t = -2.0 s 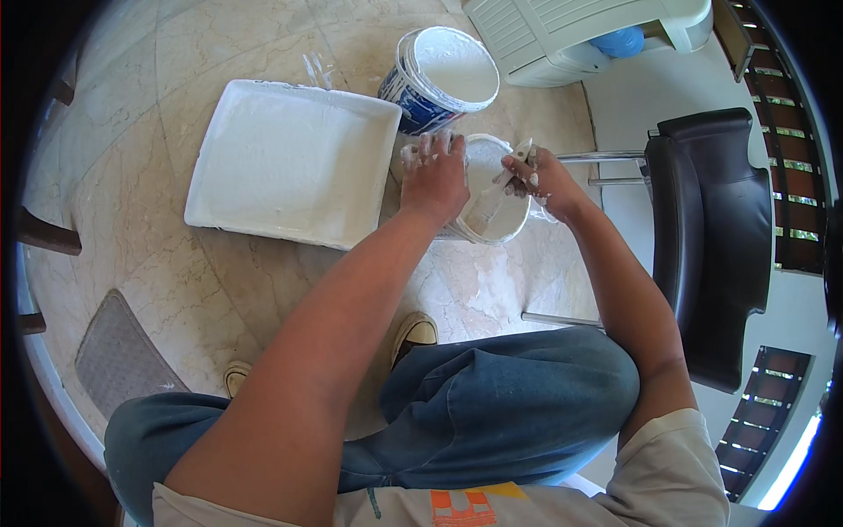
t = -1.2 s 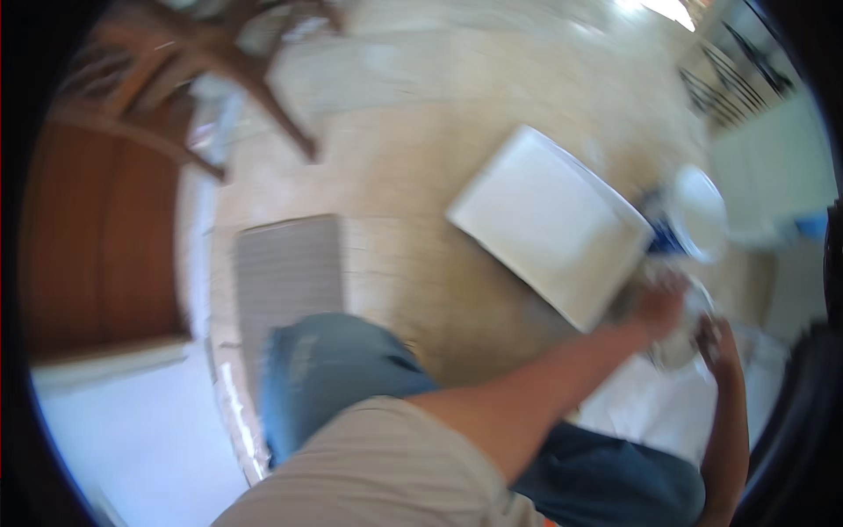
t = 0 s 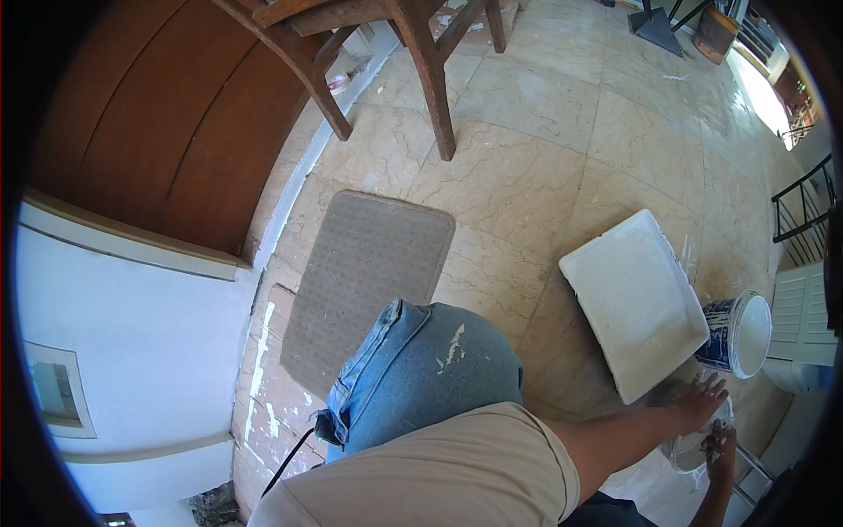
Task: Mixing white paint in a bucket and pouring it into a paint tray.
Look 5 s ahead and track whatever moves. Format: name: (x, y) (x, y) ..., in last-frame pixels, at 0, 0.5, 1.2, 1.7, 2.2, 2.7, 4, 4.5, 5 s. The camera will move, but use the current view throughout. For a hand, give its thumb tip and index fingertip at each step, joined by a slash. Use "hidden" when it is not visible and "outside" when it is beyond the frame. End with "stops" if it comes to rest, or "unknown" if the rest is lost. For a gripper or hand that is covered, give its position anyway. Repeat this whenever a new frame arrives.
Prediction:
white paint bucket: (693, 432) (690, 431) (694, 430) (697, 432) (697, 432) (697, 432) (684, 450) (686, 457) (686, 460)
small paintbrush: (707, 444) (705, 441) (710, 445) (717, 462) (715, 468) (725, 470) (668, 444) (674, 445) (675, 448)
left hand: (707, 414)/(722, 391) (707, 420)/(724, 390) (710, 429)/(728, 402) (694, 408)/(709, 395) (722, 417)/(732, 406) (710, 415)/(718, 410) (678, 430)/(694, 406) (678, 447)/(696, 428) (676, 448)/(695, 426)
right hand: (722, 422)/(715, 423) (722, 418)/(714, 423) (723, 435)/(717, 441) (727, 458)/(725, 466) (724, 468)/(715, 477) (736, 472)/(725, 477) (670, 458)/(671, 453) (667, 458)/(667, 454) (665, 461)/(666, 457)

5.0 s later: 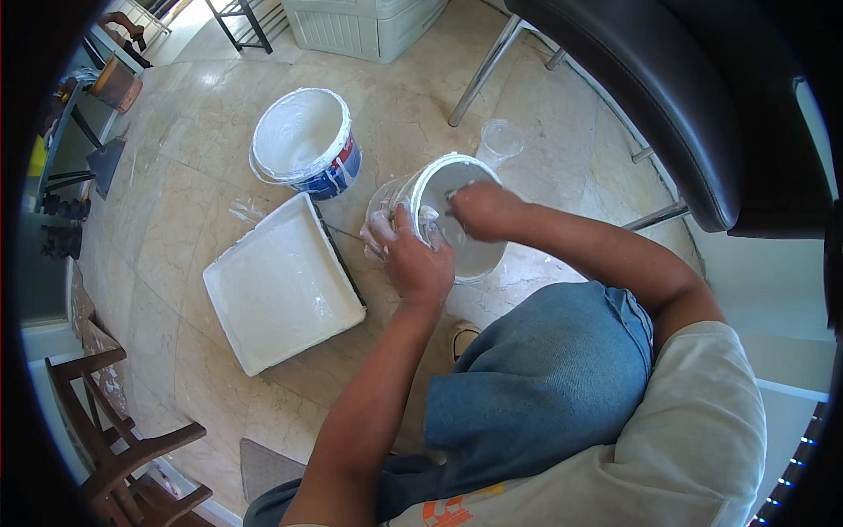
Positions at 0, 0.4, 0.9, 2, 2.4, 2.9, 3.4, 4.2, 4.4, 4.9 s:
white paint bucket: (445, 217) (450, 218) (450, 216) (419, 205) stops
small paintbrush: (450, 208) (452, 224) (456, 216) (428, 184) (406, 212) (416, 190) (418, 190) (422, 198) (415, 211) (414, 213)
left hand: (432, 230)/(403, 206) (441, 232)/(407, 206) (441, 235)/(408, 208) (389, 212)/(358, 200) (388, 214)/(355, 205) (391, 220)/(354, 211) (387, 219)/(354, 210) (393, 218)/(363, 210) stops
right hand: (465, 223)/(463, 218) (458, 236)/(466, 232) (459, 234)/(469, 230) (433, 202)/(433, 196) (410, 224)/(416, 220) (413, 200)/(421, 199) (425, 208)/(421, 199) (421, 214)/(429, 212) (417, 219)/(429, 220) (415, 219)/(428, 219)

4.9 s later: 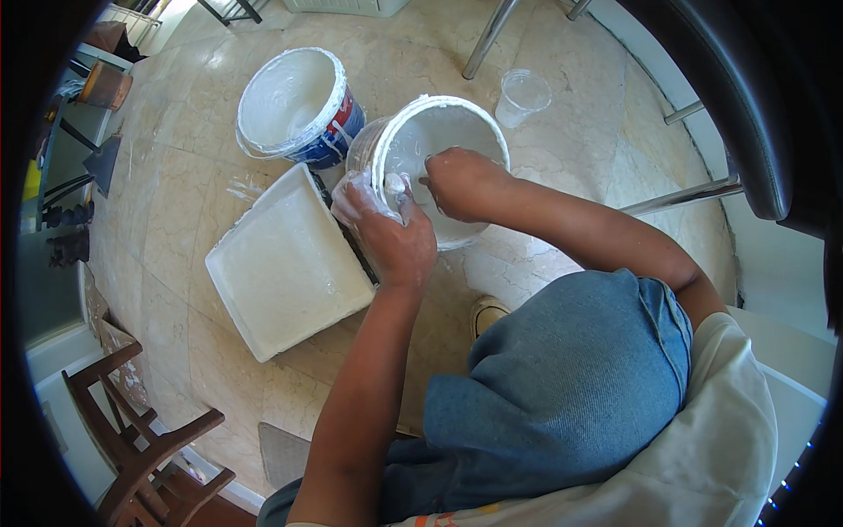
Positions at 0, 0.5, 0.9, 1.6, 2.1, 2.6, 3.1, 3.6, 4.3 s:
small paintbrush: (425, 178) (458, 141) (460, 155) (468, 165) (422, 185) (426, 181) (446, 154) (494, 149) (489, 140)
left hand: (399, 183)/(361, 174) (407, 182)/(360, 160) (417, 182)/(382, 160) (425, 171)/(384, 145) (403, 184)/(355, 165) (392, 180)/(347, 169) (384, 168)/(337, 164) (382, 170)/(355, 170) (390, 169)/(356, 160)
right hand: (427, 185)/(442, 184) (461, 149)/(474, 152) (468, 167)/(481, 165) (462, 179)/(480, 174) (425, 201)/(440, 199) (429, 186)/(444, 187) (449, 163)/(461, 160) (538, 153)/(527, 127) (523, 125)/(506, 116)

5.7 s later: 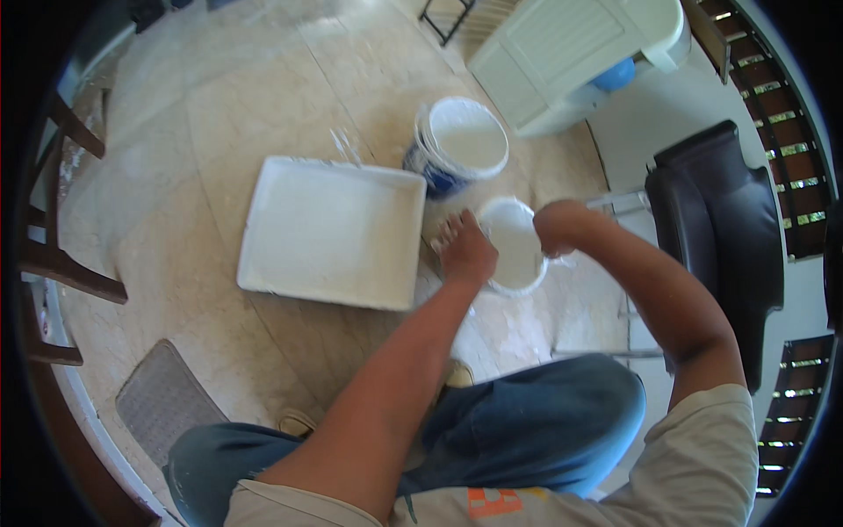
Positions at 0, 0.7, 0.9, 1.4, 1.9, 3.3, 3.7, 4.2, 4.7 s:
small paintbrush: (544, 257) (551, 269) (550, 267) (546, 264) (553, 262) (547, 262) (544, 253) (542, 259) (522, 247)
right hand: (554, 254)/(551, 242) (586, 276)/(566, 265) (583, 271)/(562, 256) (544, 255)/(546, 242) (570, 247)/(564, 242) (550, 247)/(548, 239) (563, 244)/(553, 234) (560, 256)/(554, 245) (537, 259)/(540, 249)

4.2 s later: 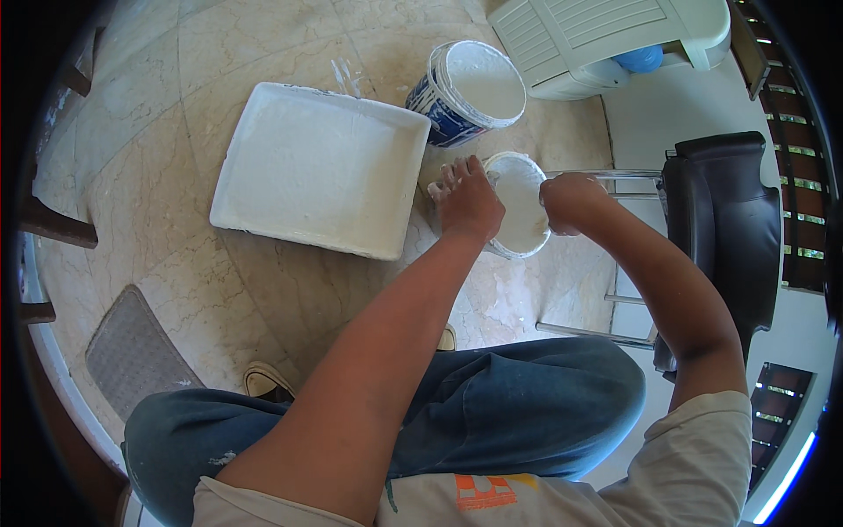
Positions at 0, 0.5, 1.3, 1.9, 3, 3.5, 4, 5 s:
white paint bucket: (508, 206) (498, 206) (484, 201) (485, 200) (495, 201) stops
small paintbrush: (547, 223) (526, 206) (473, 200) (504, 197) (534, 197) (529, 197) (515, 217) (510, 220)
left hand: (487, 188)/(469, 164) (481, 182)/(468, 159) (468, 175)/(459, 156) (468, 174)/(457, 155) (483, 177)/(472, 156) (520, 218)/(504, 209) (497, 252)/(487, 225) (498, 246)/(487, 240)
right hand: (567, 223)/(562, 210) (541, 222)/(545, 213) (489, 209)/(488, 200) (525, 216)/(521, 209) (561, 218)/(563, 211) (540, 212)/(521, 207) (523, 193)/(505, 193) (521, 188)/(508, 185)

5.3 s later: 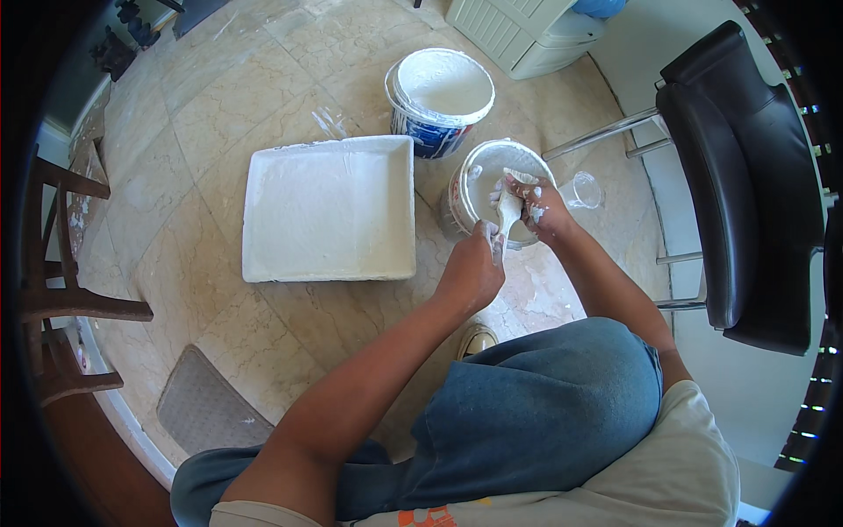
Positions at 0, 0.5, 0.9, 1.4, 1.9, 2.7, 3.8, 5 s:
left hand: (501, 240)/(493, 237) (509, 247)/(502, 243) (500, 243)/(495, 238) (497, 231)/(508, 231) (504, 238)/(497, 242) (504, 240)/(492, 240) (502, 237)/(506, 248) (493, 234)/(512, 241)
right hand: (509, 176)/(499, 182) (542, 152)/(518, 155) (536, 149)/(511, 165) (537, 174)/(502, 183) (530, 172)/(500, 179) (518, 171)/(496, 176) (526, 159)/(495, 173) (517, 174)/(500, 173)

